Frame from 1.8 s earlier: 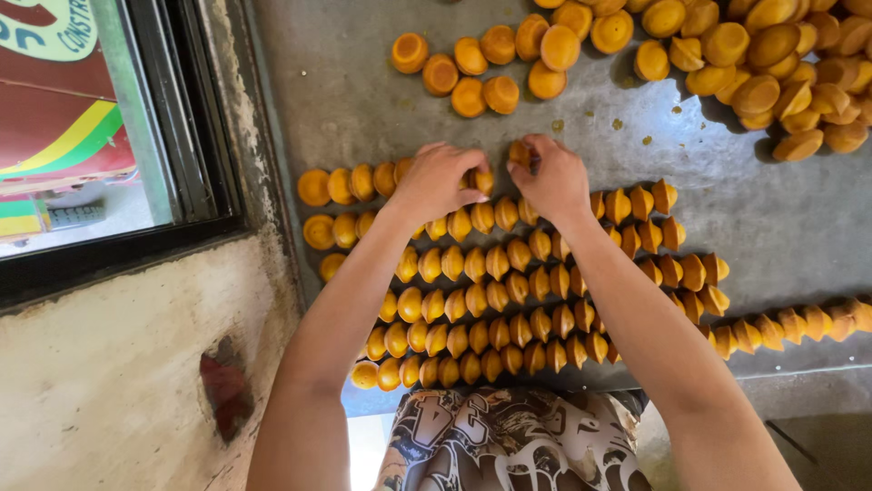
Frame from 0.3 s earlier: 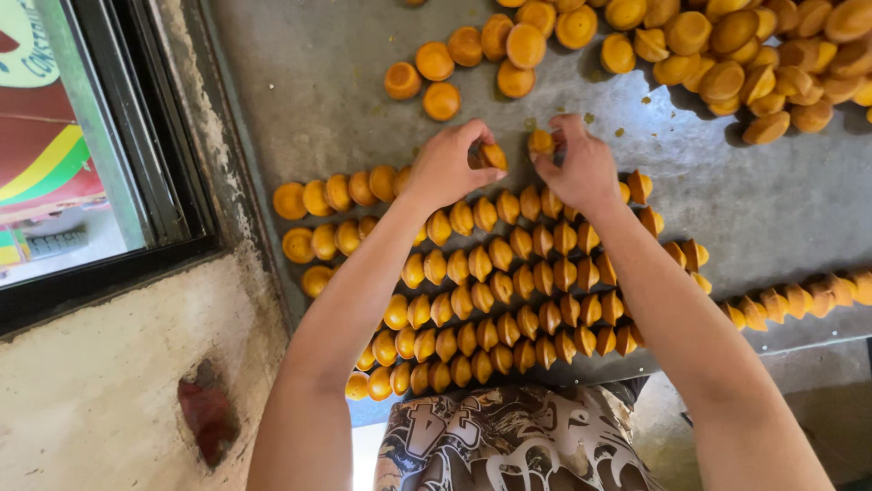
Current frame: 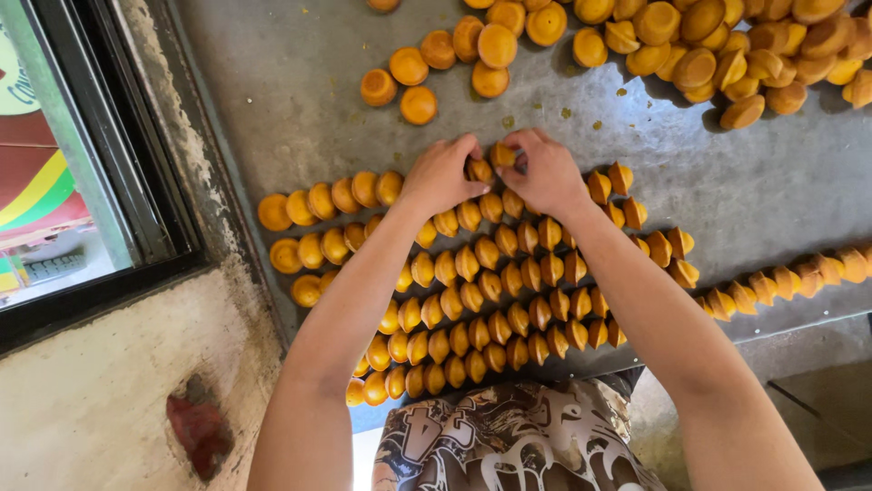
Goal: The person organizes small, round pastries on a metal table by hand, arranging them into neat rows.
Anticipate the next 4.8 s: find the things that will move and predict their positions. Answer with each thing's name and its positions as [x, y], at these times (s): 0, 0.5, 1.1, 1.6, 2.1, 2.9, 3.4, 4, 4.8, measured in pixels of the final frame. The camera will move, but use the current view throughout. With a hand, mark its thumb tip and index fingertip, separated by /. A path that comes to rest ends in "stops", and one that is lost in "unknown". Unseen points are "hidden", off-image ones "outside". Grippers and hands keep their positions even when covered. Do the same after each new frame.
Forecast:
round golden pastry: [377, 87] [375, 91] [529, 145] [524, 162] [519, 160] [519, 160] [519, 160] [519, 160] hidden
round golden pastry: [489, 79] [478, 76] [565, 144] [549, 161] [544, 169] stops
round golden pastry: [418, 105] [418, 105] [418, 105] [418, 105] [423, 103] [582, 151] [491, 240] stops
round golden pastry: [496, 45] [496, 45] [496, 45] [496, 45] [520, 62] [612, 144] [503, 228] stops
left hand: [487, 189]/[474, 153] [382, 114]/[371, 45] [535, 158]/[528, 130] [522, 182]/[519, 144] [441, 119]/[415, 93] [586, 172]/[586, 127] [372, 231]/[330, 198] [469, 340]/[442, 304] [622, 133]/[599, 143]
right hand: [503, 171]/[508, 146] [469, 95]/[490, 68] [557, 159]/[567, 136] [542, 162]/[553, 137] [512, 78]/[522, 52] [596, 146]/[602, 137] [759, 235]/[760, 225] [606, 427]/[627, 396] outside

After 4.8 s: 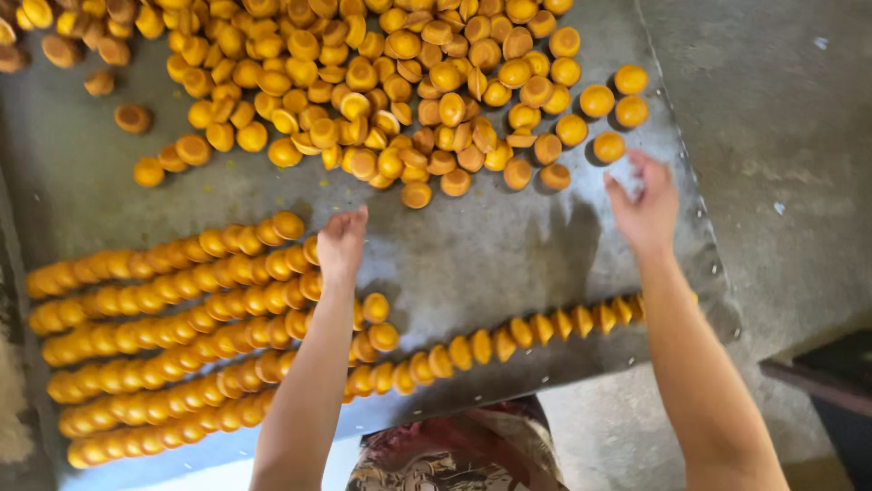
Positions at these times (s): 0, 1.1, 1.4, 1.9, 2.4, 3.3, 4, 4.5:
round golden pastry: hidden [331, 334] [338, 378] [368, 372] [362, 376] hidden hidden hidden
round golden pastry: hidden [518, 197] [443, 303] [402, 351] [393, 363] stops
round golden pastry: hidden [421, 257] [421, 257] [421, 257] [421, 257] [393, 323] [399, 356] hidden
round golden pastry: hidden [442, 262] [442, 262] [442, 262] [442, 262] [457, 303] [422, 346] hidden
round golden pastry: hidden [484, 248] [484, 248] [484, 248] [484, 248] [484, 248] [484, 248] [500, 239]
left hand: [363, 211]/[360, 220] [325, 336]/[327, 331] [357, 377]/[340, 363] [384, 380]/[378, 357] [384, 386]/[372, 355] [406, 331]/[390, 309] [411, 372]/[397, 328] [456, 315]/[441, 275]
right hand: [608, 182]/[631, 158] [514, 211]/[518, 181] [450, 311]/[444, 283] [415, 360]/[399, 330] [407, 363]/[395, 321] [464, 308]/[463, 288] [430, 323]/[433, 296] [491, 249]/[496, 215]

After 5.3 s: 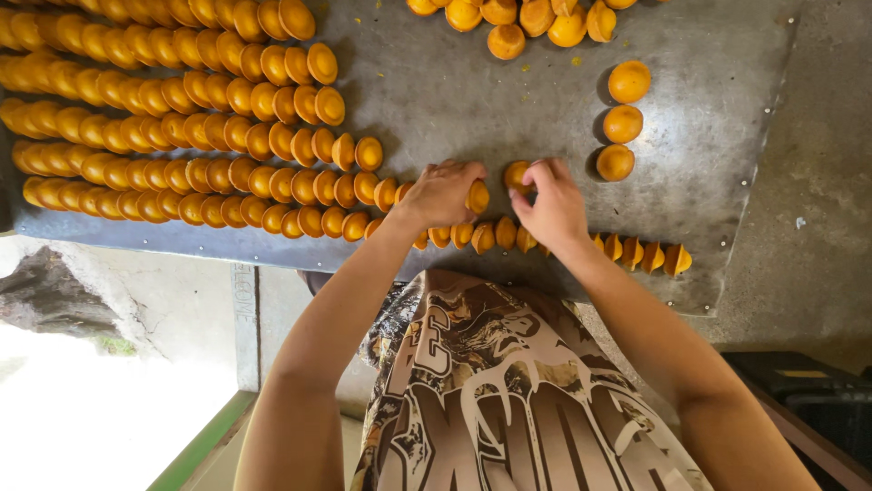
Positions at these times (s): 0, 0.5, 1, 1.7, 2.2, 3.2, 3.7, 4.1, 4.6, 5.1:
round golden pastry: [518, 177] [497, 193] [486, 199] stops
round golden pastry: [614, 162] [614, 162] [604, 173] [530, 165] [516, 205] [500, 204] stops
round golden pastry: [623, 124] [623, 124] [623, 124] [597, 157] [531, 200] stops
round golden pastry: [628, 82] [628, 82] [628, 82] [628, 82] [628, 82] [646, 198] [629, 195] [567, 203] [554, 235] [554, 235]
round golden pastry: [505, 41] [505, 41] [505, 41] [505, 41] [505, 41] [481, 54] [531, 135] [536, 196] [532, 231] [532, 231]
round golden pastry: hidden hidden hidden hidden hidden hidden hidden hidden [571, 22] [532, 35]
left hand: [473, 220]/[483, 176] [466, 224]/[476, 179] [502, 198]/[510, 144] [531, 190]/[535, 149] [510, 224]/[523, 171] [481, 75]/[465, 42] [534, 135]/[520, 135] [542, 193]/[526, 189] [512, 155]/[508, 114] [435, 6]/[440, 0]
right hand: [512, 192]/[529, 179] [490, 203]/[503, 177] [598, 175]/[622, 159] [580, 167]/[603, 144] [547, 190]/[561, 173] [630, 205]/[657, 199] [620, 203]/[643, 188] [563, 217]/[578, 185] [572, 169]/[599, 122] [521, 52]/[539, 1]

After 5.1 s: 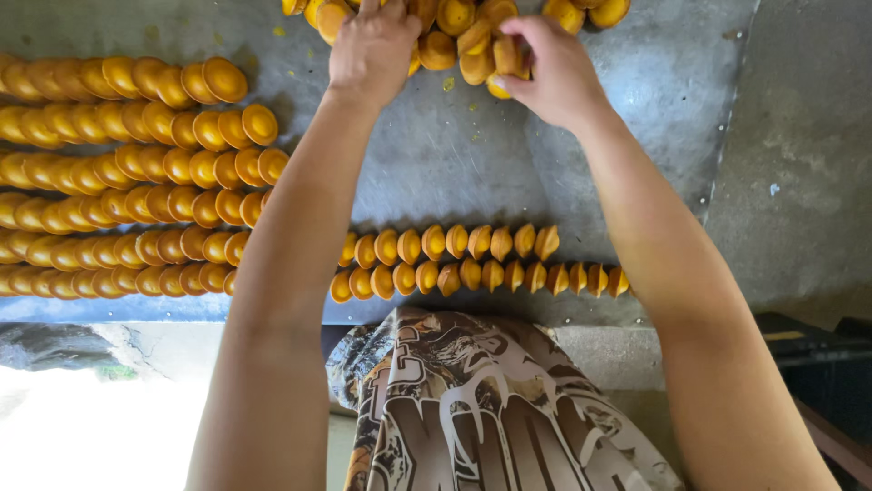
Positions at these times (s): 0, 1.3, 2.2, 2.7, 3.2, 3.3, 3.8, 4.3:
round golden pastry: [507, 56] [590, 243] [590, 243] [590, 243] [590, 243] [590, 243] hidden hidden
round golden pastry: hidden [464, 137] [661, 253] [645, 263] stops
round golden pastry: hidden [506, 107] [690, 235] [682, 255] stops
round golden pastry: hidden [481, 63] [481, 63] [481, 63] [489, 66] [490, 67] [378, 205] [384, 216]
round golden pastry: hidden [536, 66] [536, 66] [536, 66] [520, 64] [537, 69] [422, 201] [408, 215]
left hand: [404, 43]/[408, 35] [519, 179]/[513, 143] [648, 272]/[658, 233] [601, 228]/[603, 184] [509, 37]/[489, 34] [509, 28]/[485, 36] [380, 207]/[367, 204] [377, 209]/[368, 207]
right hand: [498, 77]/[508, 26] [581, 188]/[594, 151] [675, 252]/[689, 224] [696, 191]/[712, 170] [526, 96]/[527, 40] [536, 92]/[541, 48] [418, 229]/[415, 195] [403, 244]/[402, 199]

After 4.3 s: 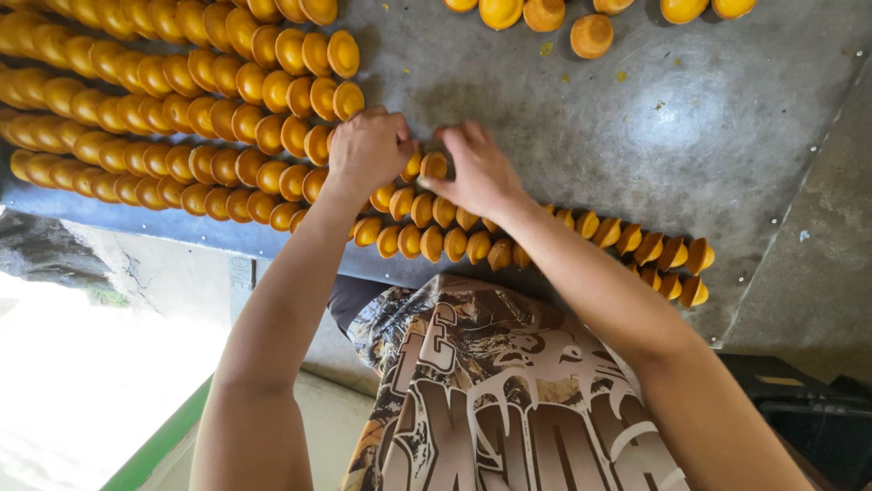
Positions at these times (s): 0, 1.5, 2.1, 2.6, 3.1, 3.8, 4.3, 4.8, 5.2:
round golden pastry: [410, 161] hidden hidden [391, 153] hidden hidden hidden hidden hidden
round golden pastry: [433, 168] hidden hidden [413, 158] hidden hidden hidden hidden hidden
round golden pastry: hidden [476, 24] [476, 36] [505, 169] [497, 181] [497, 181] hidden hidden hidden
round golden pastry: hidden [549, 29] [535, 64] [537, 173] [523, 177] [523, 177] hidden hidden hidden
round golden pastry: hidden hidden outside outside outside [551, 92] [586, 210] [577, 192] [547, 201]
round golden pastry: hidden [592, 34] [592, 34] [592, 34] [592, 34] [652, 150] [638, 169] [628, 182] [586, 203]
left hand: [412, 142]/[403, 137] [457, 186]/[471, 135] [478, 64]/[475, 14] [502, 189]/[515, 144] [471, 105]/[466, 48] [532, 110]/[534, 94] [574, 202]/[601, 161] [561, 204]/[592, 185] [534, 217]/[562, 195]
right hand: [428, 185]/[439, 138] [465, 180]/[481, 142] [528, 75]/[548, 54] [530, 188]/[550, 165] [561, 107]/[593, 91] [632, 164]/[658, 142] [620, 180]/[645, 158] [613, 197]/[637, 170] [582, 217]/[600, 195]

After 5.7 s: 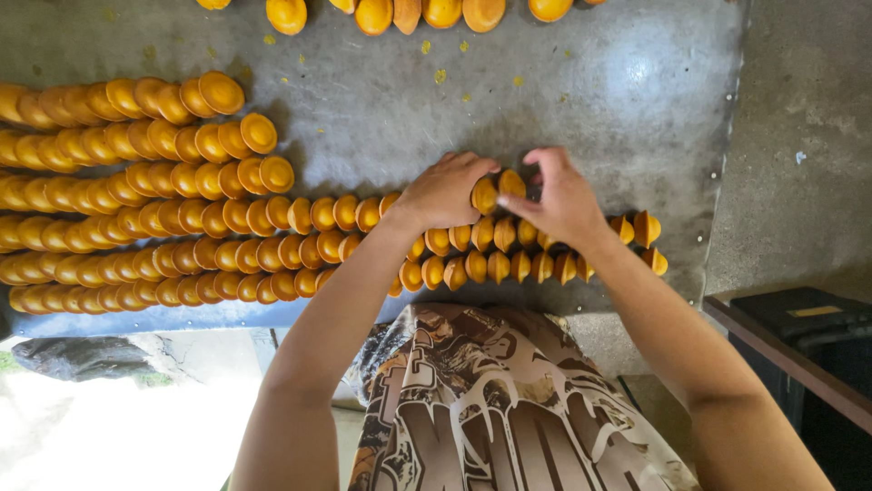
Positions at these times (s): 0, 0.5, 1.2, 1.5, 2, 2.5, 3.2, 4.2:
round golden pastry: [511, 185] [507, 208] stops
round golden pastry: hidden hidden [542, 193] [540, 190] [545, 196] [537, 210] stops
round golden pastry: [549, 5] [548, 14] [581, 148] [595, 157] [569, 200] [562, 209] stops
round golden pastry: hidden hidden [564, 55] [564, 55] [564, 55] [564, 81] [599, 193] [581, 200]
round golden pastry: hidden hidden [623, 74] [623, 74] [623, 74] [616, 106] [623, 189] [604, 204]
round golden pastry: hidden hidden [646, 62] [646, 62] [646, 62] [646, 62] [646, 62] [741, 133]
round golden pastry: hidden hidden [516, 22] [516, 22] [516, 22] [516, 22] [516, 22] [579, 70]
left hand: [475, 215]/[496, 167] [462, 4]/outside [541, 211]/[550, 171] [541, 211]/[547, 171] [544, 221]/[554, 168] [550, 93]/[573, 53] [597, 209]/[605, 179] [550, 90]/[558, 54]
right hand: [502, 201]/[529, 164] outside [581, 155]/[600, 128] [580, 165]/[607, 151] [571, 191]/[591, 179] [599, 117]/[632, 90] [623, 197]/[636, 179] [674, 145]/[705, 140]

